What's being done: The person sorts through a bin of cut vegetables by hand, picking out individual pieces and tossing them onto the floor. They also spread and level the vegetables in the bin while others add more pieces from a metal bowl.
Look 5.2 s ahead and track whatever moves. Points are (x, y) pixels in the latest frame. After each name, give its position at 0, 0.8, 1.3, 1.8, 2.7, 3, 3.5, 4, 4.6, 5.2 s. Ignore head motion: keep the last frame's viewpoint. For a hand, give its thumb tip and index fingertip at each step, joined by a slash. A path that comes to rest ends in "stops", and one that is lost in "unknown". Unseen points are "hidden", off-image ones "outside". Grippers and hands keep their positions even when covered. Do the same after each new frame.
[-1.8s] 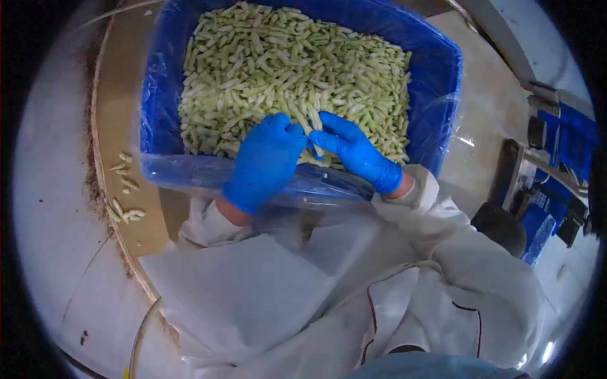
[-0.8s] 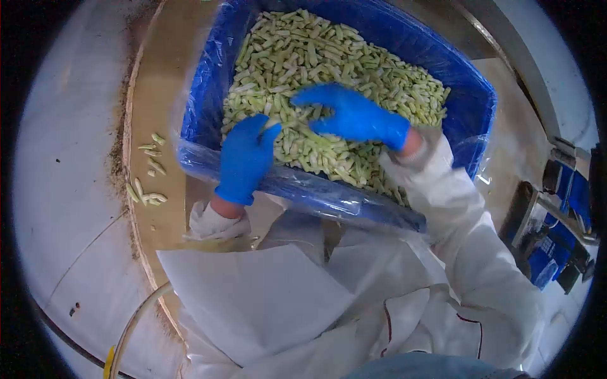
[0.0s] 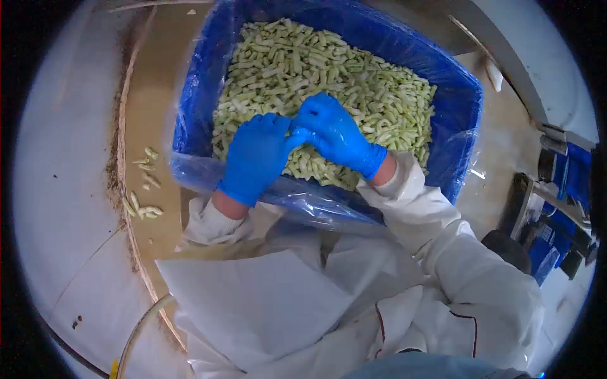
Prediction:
heap of cut green vegetables: (321, 93) (319, 99) (330, 111) (336, 112) (336, 112) (327, 112) (327, 110) (330, 114) stops
left hand: (297, 139)/(288, 129) (273, 142)/(262, 116) (272, 140)/(262, 130) (270, 137)/(258, 128) (268, 140)/(257, 129) (268, 148)/(257, 138) (271, 148)/(260, 137) (273, 149)/(262, 138) (272, 148)/(259, 137) (279, 161)/(274, 136)
right hand: (298, 135)/(299, 129) (270, 55)/(282, 28) (395, 91)/(398, 82) (361, 91)/(356, 73) (388, 141)/(395, 129) (398, 79)/(407, 73) (325, 80)/(337, 58) (406, 144)/(407, 132) (348, 117)/(348, 96) (392, 146)/(400, 121)

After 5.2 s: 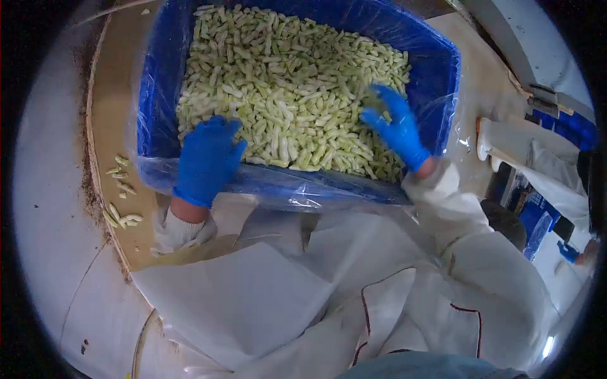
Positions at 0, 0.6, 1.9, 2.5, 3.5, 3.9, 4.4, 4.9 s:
left hand: (245, 147)/(237, 123) (262, 56)/(272, 29) (290, 127)/(305, 99) (262, 127)/(257, 103) (293, 124)/(292, 122) (276, 86)/(275, 97) (289, 88)/(289, 77) (285, 100)/(276, 105)
right hand: (364, 118)/(371, 90) (321, 43)/(319, 18) (327, 47)/(324, 33) (286, 74)/(276, 58) (304, 127)/(297, 123) (342, 115)/(332, 111) (330, 103)/(332, 91) (317, 127)/(314, 112)

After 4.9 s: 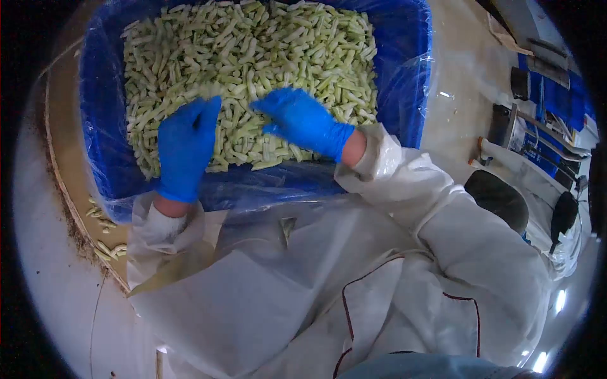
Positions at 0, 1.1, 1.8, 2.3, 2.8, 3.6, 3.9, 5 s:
long thin green vegetable strip: hidden hidden hidden (251, 109) (289, 126) hidden hidden hidden
heap of cut green vegetables: (249, 81) (249, 81) (249, 81) (249, 81) (249, 81) (237, 98) (239, 92) (245, 81)
left hand: (216, 107)/(211, 113) (130, 176)/(135, 167) (144, 258)/(143, 258) (224, 152)/(212, 119) (150, 154)/(166, 134) (119, 169)/(115, 159) (126, 168)/(121, 160) (135, 166)/(132, 159)
right hand: (267, 121)/(261, 104) (306, 62)/(312, 38) (280, 78)/(259, 64) (278, 104)/(268, 96) (290, 127)/(277, 124) (311, 43)/(305, 19) (281, 146)/(257, 132) (306, 93)/(340, 38)

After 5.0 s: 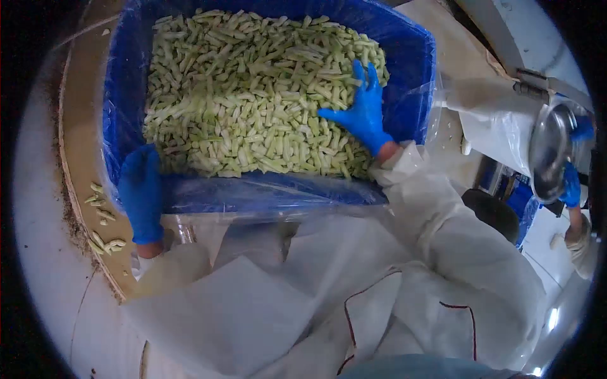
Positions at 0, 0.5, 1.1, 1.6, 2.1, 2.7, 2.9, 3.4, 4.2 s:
heap of cut green vegetables: (264, 95) (274, 87) (265, 95) (265, 95) (267, 90) (270, 92) (270, 94) (267, 95) (266, 103)
left hand: (152, 156)/(149, 149) (151, 151)/(147, 147) (155, 152)/(152, 148) (159, 156)/(155, 149) (255, 126)/(278, 94) (290, 166)/(308, 161) (266, 125)/(283, 120) (240, 160)/(259, 153) (242, 142)/(260, 142)
right hand: (322, 111)/(357, 64) (227, 129)/(209, 87) (338, 71)/(342, 63) (312, 96)/(315, 85) (295, 131)/(278, 113) (358, 166)/(332, 165) (351, 136)/(326, 133) (318, 170)/(287, 170) (342, 151)/(322, 151)

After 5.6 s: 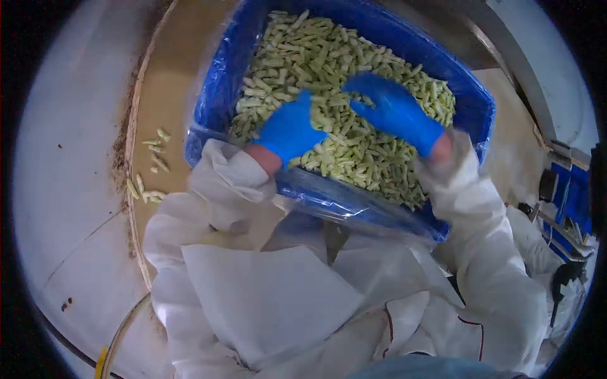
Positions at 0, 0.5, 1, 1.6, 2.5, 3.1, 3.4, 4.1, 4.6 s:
heap of cut green vegetables: (337, 104) (330, 101) (328, 103) (330, 105) (347, 98) (348, 111) (348, 111) (348, 111) (349, 119)
left hand: (320, 135)/(300, 90) (230, 151)/(226, 153) (230, 151)/(226, 156) (232, 147)/(227, 150) (236, 144)/(232, 146) (234, 143)/(229, 142) (246, 140)/(240, 134) (356, 205)/(361, 184) (280, 171)/(274, 163)
right hand: (355, 105)/(348, 87) (301, 130)/(295, 108) (322, 53)/(318, 41) (276, 33)/(277, 26) (233, 139)/(226, 132) (391, 146)/(386, 135) (395, 86)/(402, 80) (364, 199)/(358, 197) (428, 126)/(446, 98)

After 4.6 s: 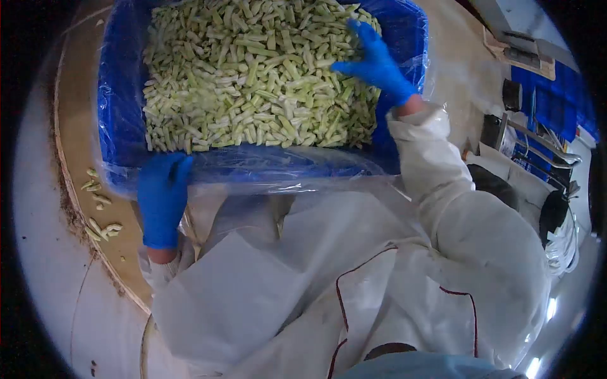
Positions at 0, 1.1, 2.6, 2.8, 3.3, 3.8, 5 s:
long curved pale green vegetable strip: (92, 233) (92, 233) (91, 230) (87, 233) (83, 243) (121, 188) (96, 149)
heap of cut green vegetables: (261, 76) (247, 78) (261, 53) stops
left hand: (189, 162)/(181, 157) (178, 187)/(174, 176) (95, 225)/(89, 233) (92, 227)/(88, 236) (88, 236)/(84, 239) (119, 182)/(120, 165) (98, 151)/(88, 140)
right hand: (344, 54)/(357, 19) (265, 119)/(233, 73) (301, 128)/(292, 109) (299, 127)/(290, 107) (274, 116)/(264, 99) (124, 161)/(106, 153) (123, 148)/(125, 146)

